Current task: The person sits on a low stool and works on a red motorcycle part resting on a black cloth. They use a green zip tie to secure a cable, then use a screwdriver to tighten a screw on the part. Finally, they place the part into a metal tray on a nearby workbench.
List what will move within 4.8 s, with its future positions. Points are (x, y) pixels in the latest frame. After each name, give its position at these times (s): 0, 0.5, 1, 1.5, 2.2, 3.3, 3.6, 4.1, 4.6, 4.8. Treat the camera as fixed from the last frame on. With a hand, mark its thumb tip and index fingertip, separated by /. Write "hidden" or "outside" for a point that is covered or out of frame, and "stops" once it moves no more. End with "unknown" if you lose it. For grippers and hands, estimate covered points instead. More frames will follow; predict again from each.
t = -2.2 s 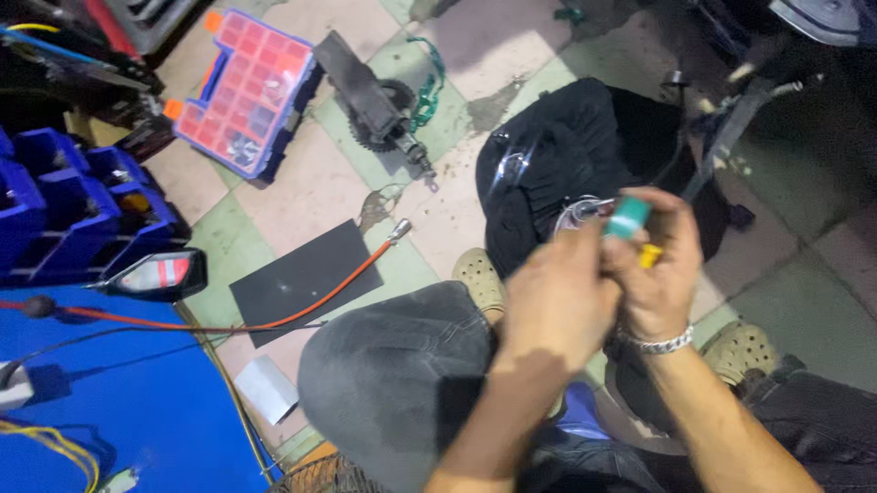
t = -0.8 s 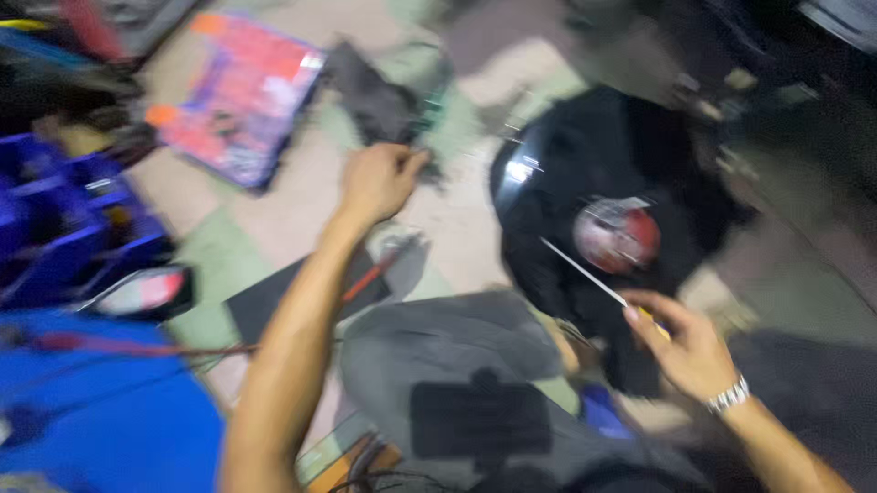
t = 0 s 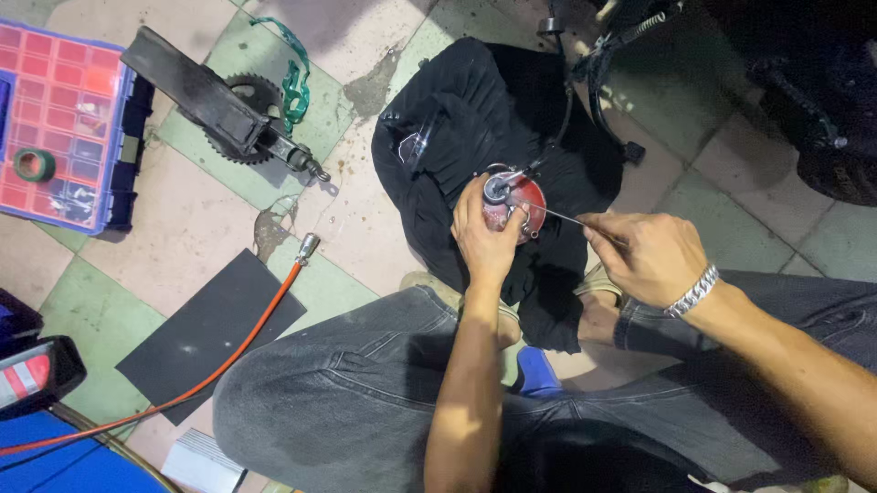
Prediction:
yellow-handled screwdriver: (589, 227) (592, 224) (587, 223) (587, 219) (589, 221) (555, 225) (535, 251) (592, 234) (584, 226) (582, 228)
right hand: (587, 232)/(581, 219) (591, 231)/(590, 223) (581, 225)/(579, 219) (583, 224)/(581, 216) (585, 223)/(585, 218) (557, 240)/(566, 243) (537, 270)/(543, 267) (594, 247)/(588, 228) (586, 238)/(580, 218) (586, 242)/(581, 223)

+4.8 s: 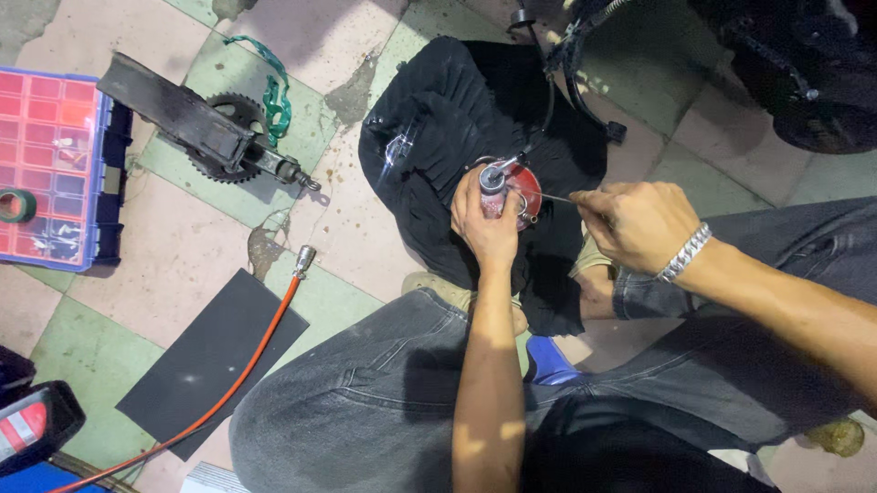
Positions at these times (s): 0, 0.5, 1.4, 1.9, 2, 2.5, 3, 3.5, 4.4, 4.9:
yellow-handled screwdriver: (578, 203) (575, 194) (577, 201) (559, 190) (546, 184) (558, 181) (573, 213) (588, 200) (569, 202) (560, 202)
right hand: (583, 215)/(577, 198) (580, 204)/(572, 188) (581, 212)/(573, 197) (569, 202)/(572, 198) (561, 202)/(572, 198) (568, 192)/(569, 188) (574, 217)/(569, 206) (595, 211)/(592, 197) (578, 211)/(587, 209) (575, 220)/(582, 211)

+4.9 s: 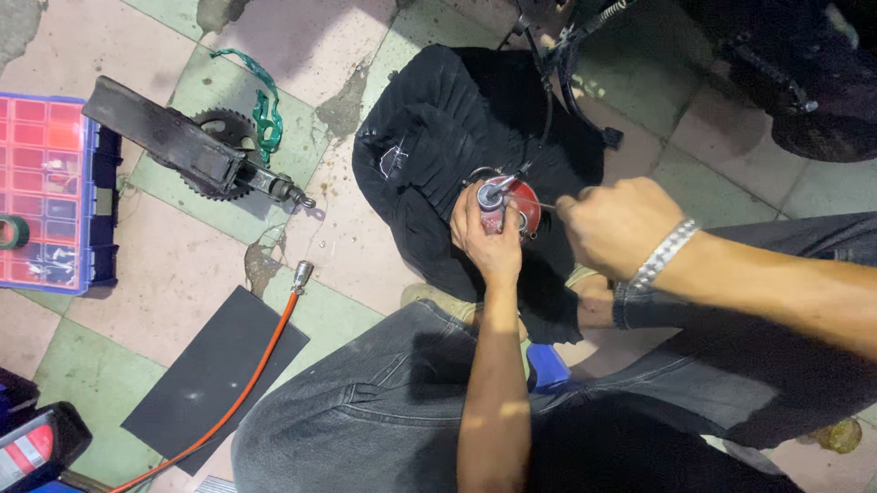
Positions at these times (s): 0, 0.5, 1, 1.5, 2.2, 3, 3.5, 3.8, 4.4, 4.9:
yellow-handled screwdriver: (558, 208) (575, 196) (578, 195) (540, 194) (574, 180) (512, 254) (453, 302) (465, 283) (469, 274) (452, 266)
round red metal canister: (508, 210) (508, 210) (511, 215) (506, 219) (511, 222) (514, 218) (518, 234) (517, 242) stops
left hand: (515, 204)/(482, 184) (512, 209)/(482, 188) (510, 212)/(478, 190) (508, 211)/(480, 190) (510, 219)/(482, 196) (500, 274)/(520, 263) (461, 300)/(453, 290) (465, 294)/(460, 278) (461, 295)/(462, 274) (482, 256)/(467, 248)
right hand: (573, 226)/(580, 216) (585, 210)/(576, 194) (594, 212)/(584, 197) (564, 199)/(563, 188) (578, 183)/(570, 180) (520, 265)/(515, 264) (518, 243)/(524, 192) (503, 243)/(500, 208) stops

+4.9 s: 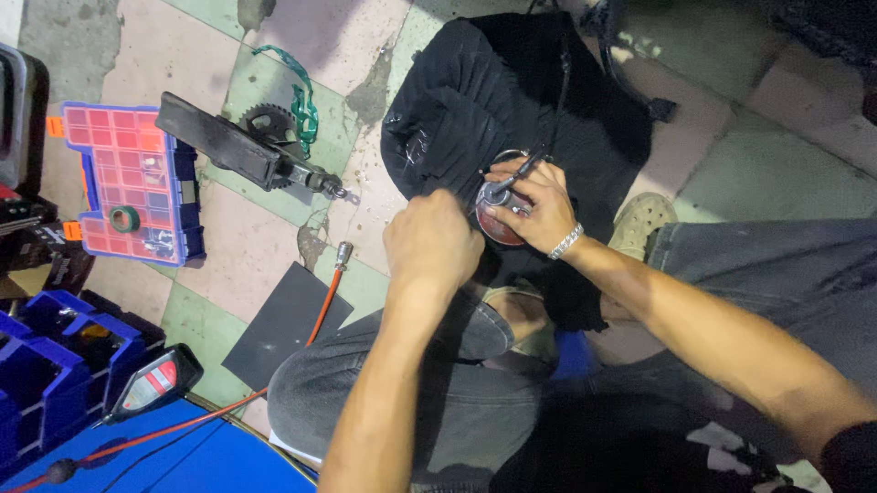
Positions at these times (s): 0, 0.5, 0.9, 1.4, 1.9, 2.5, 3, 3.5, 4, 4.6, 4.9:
yellow-handled screwdriver: (442, 240) (433, 231) (445, 222) (461, 202) (436, 218) (431, 240) (414, 271) (465, 270) (539, 264) (505, 270) (516, 252)
round red metal canister: (507, 214) (510, 209) (506, 207) (508, 206) (506, 210) (511, 224) (534, 230) stops
black cloth: (510, 145) (510, 145) (510, 145) (510, 145) (510, 145) (510, 145) (510, 145) (513, 152) (515, 150) (516, 160) (515, 190)
left hand: (462, 233)/(449, 224) (422, 245)/(430, 234) (438, 242)/(439, 229) (445, 223)/(453, 220) (432, 225)/(442, 212) (428, 252)/(434, 246) (415, 254)/(420, 260) (459, 260)/(464, 263) (544, 249)/(557, 255) (522, 270)/(526, 276) (522, 258)/(510, 253)
right hand: (492, 213)/(492, 183) (489, 208)/(494, 178) (492, 205)/(496, 178) (491, 207)/(495, 177) (489, 210)/(492, 181) (491, 215)/(493, 186) (558, 225)/(584, 187) (563, 242)/(570, 239) (550, 241)/(553, 227) (559, 245)/(568, 223) (564, 213)/(556, 178)

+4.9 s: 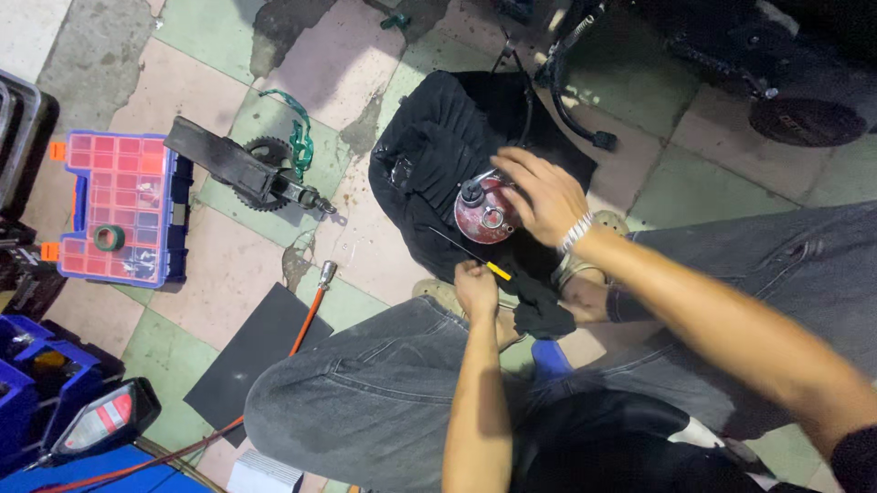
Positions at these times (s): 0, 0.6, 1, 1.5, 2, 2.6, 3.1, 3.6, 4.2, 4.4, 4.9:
black hose with metal elbow: (526, 130) (529, 149) (551, 150) (549, 151) (554, 153) (562, 156) (562, 172) (561, 177) (578, 165) (564, 159) (558, 154)
small black cap: hidden hidden hidden hidden hidden hidden hidden (501, 206) (436, 188) (422, 173) (450, 171)
left hand: (486, 268)/(476, 265) (487, 258)/(485, 257) (482, 256)/(477, 255) (472, 208)/(457, 190) (482, 205)/(474, 191) (517, 214)/(498, 172) (524, 212)/(507, 196) (505, 202)/(494, 207) (441, 184)/(433, 184) (429, 169)/(420, 171) (450, 168)/(438, 163)
right hand: (507, 196)/(499, 167) (510, 162)/(516, 155) (533, 164)/(535, 158) (536, 172)/(533, 171) (545, 168)/(543, 175) (551, 172)/(550, 172) (524, 203)/(542, 194) (531, 200)/(541, 197) (565, 197)/(569, 183) (550, 190)/(550, 167) (518, 326)/(528, 269)

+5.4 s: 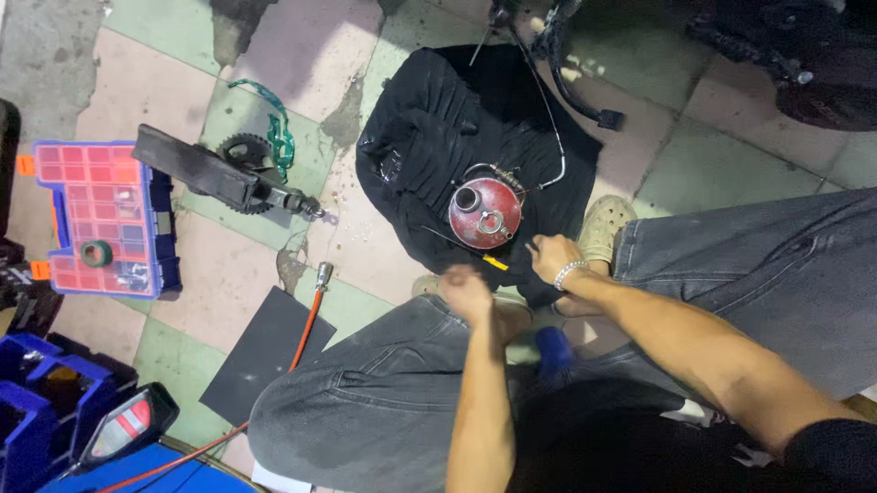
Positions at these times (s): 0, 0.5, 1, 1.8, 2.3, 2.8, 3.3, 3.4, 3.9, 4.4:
round red metal canister: (484, 214) (484, 214) (483, 196) (468, 173) (466, 165) (473, 177) (480, 193) (476, 196) (471, 213) (471, 213)
black hose with metal elbow: (556, 134) (556, 134) (556, 134) (556, 134) (556, 134) (556, 134) (556, 134) (556, 134) (520, 173) (547, 154)
black cloth: (477, 164) (477, 167) (459, 158) stops
small black cap: (469, 129) (469, 129) (464, 134) (459, 189) (463, 190) (466, 194) (460, 186) (464, 173) hidden hidden
round metal fitting with thin tube: (499, 16) (499, 16) (499, 16) (499, 16) (490, 37) (494, 50) (551, 124) (547, 119) (524, 174) (539, 219)
left hand: (460, 266)/(463, 266) (462, 252)/(458, 260) (457, 144)/(461, 120) (457, 201)/(456, 184) (465, 193)/(457, 173) (452, 183)/(443, 168) (466, 175)/(457, 168) (477, 170)/(467, 163) (504, 104)/(504, 113) (527, 46)/(522, 46)
right hand: (530, 246)/(536, 247) (524, 268)/(536, 242) (484, 250)/(510, 179) (492, 87)/(501, 74) (477, 58)/(484, 64) (483, 48)/(483, 61) (587, 142)/(589, 140) (585, 136)/(580, 132) (550, 163)/(557, 156) (550, 243)/(562, 244)

